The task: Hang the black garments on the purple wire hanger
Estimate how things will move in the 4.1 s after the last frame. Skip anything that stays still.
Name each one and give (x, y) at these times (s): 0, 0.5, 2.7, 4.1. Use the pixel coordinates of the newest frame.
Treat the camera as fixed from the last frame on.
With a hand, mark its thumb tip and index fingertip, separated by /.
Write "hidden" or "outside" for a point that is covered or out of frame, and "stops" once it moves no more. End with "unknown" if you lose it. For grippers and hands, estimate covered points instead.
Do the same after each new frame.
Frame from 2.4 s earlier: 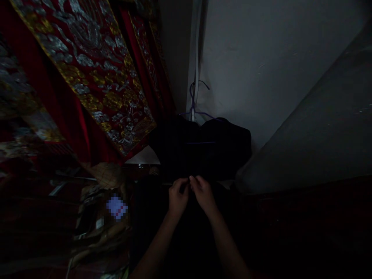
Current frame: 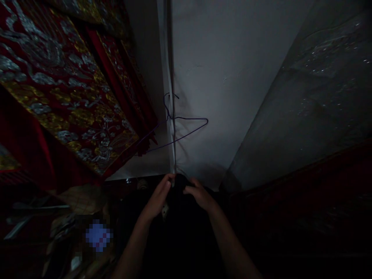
black garment: (177, 198) (178, 180) (183, 160) (172, 162)
purple wire hanger: (171, 126) (171, 126) (171, 124) (187, 129)
left hand: (172, 184)/(177, 182) (157, 191)/(160, 190) (140, 138)/(142, 137) (150, 156)/(161, 162)
right hand: (183, 189)/(181, 187) (186, 142)/(183, 142) (231, 127)/(217, 128) (210, 152)/(214, 135)

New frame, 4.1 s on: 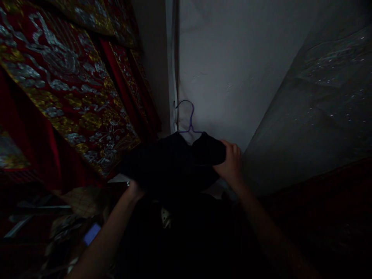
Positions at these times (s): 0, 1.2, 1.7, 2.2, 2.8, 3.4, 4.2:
black garment: (174, 167) (169, 167) (169, 169) (170, 169) (182, 164) (179, 163) (173, 163)
purple wire hanger: (191, 135) (180, 132) stops
left hand: (153, 160)/(164, 167) (154, 186)/(154, 183) unknown
right hand: (213, 158)/(218, 141) (183, 186)/(184, 195) (176, 190)/(177, 197) (181, 191)/(183, 201) (182, 192)/(179, 198) (184, 148)/(182, 157) (183, 186)/(181, 194)

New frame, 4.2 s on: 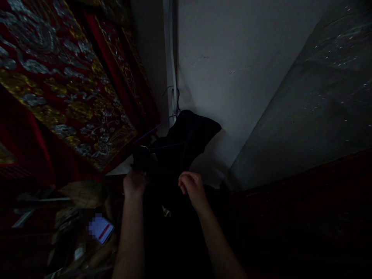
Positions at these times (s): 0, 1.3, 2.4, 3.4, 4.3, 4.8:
black garment: (171, 155) (179, 181) (177, 169) (189, 155) (154, 188) (176, 155)
purple wire hanger: (176, 120) (176, 120) (176, 120) (177, 117) (148, 162) (153, 118)
right hand: (182, 177)/(180, 185) (196, 142)/(200, 149) (206, 151)/(201, 142) unknown

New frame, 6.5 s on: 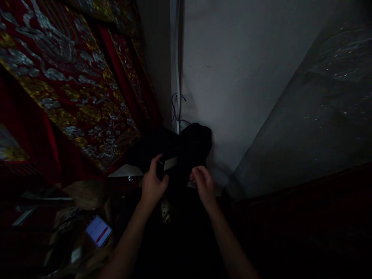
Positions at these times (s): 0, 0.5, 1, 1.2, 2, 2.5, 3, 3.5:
black garment: (174, 157) (170, 159) (175, 158) (174, 157) (179, 159) (173, 164) (179, 199) (178, 192)
left hand: (165, 175)/(162, 155) (170, 190)/(160, 173) (179, 192)/(181, 194) (178, 190)/(179, 194) (172, 140)/(174, 141) (141, 170)/(143, 174) (176, 176)/(178, 175) (166, 190)/(170, 184)
right hand: (195, 168)/(195, 171) (175, 188)/(174, 198) (177, 186)/(177, 199) (181, 169)/(180, 179) (177, 143)/(176, 154) (179, 181)/(179, 194) (176, 190)/(173, 180) (183, 148)/(180, 146)

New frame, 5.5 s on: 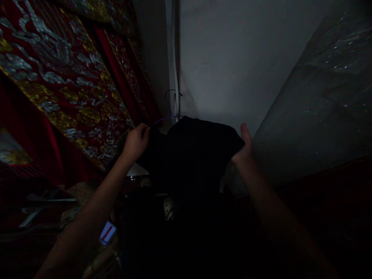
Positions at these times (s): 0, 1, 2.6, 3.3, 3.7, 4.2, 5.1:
black garment: (189, 157) (173, 162) (171, 160) (179, 156) (181, 155) (175, 159) (190, 196)
purple wire hanger: (176, 122) (186, 130) (180, 126) stops
left hand: (150, 128)/(151, 130) (149, 147)/(164, 154) (165, 188)/(148, 180) (184, 185)/(185, 190) (178, 137)/(181, 138) (146, 170)/(148, 173) (183, 197)/(182, 194)
right hand: (234, 122)/(215, 130) (210, 152)/(212, 131) (185, 188)/(185, 194) (187, 134)/(184, 140) (183, 142)/(181, 149) (185, 179)/(183, 184) (192, 156)/(184, 155)

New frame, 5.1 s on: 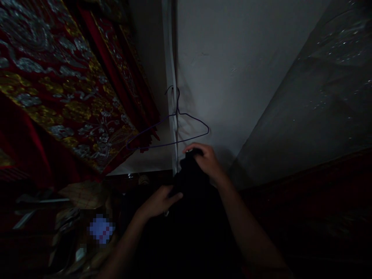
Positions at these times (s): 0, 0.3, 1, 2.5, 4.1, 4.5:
black garment: (189, 194) (182, 182) (183, 167) (189, 152) (175, 147) (184, 155)
purple wire hanger: (176, 124) (176, 124) (176, 124) (179, 118) (172, 113) (174, 121)
left hand: (182, 195)/(181, 192) (159, 184)/(159, 187) (142, 154)/(135, 160) (148, 130)/(151, 128) (165, 164)/(172, 149) (179, 180)/(178, 181)
right hand: (191, 153)/(183, 152) (189, 140)/(192, 147) (204, 144)/(212, 152) (239, 122)/(220, 131) (224, 112)/(217, 116) (230, 140)/(230, 138)

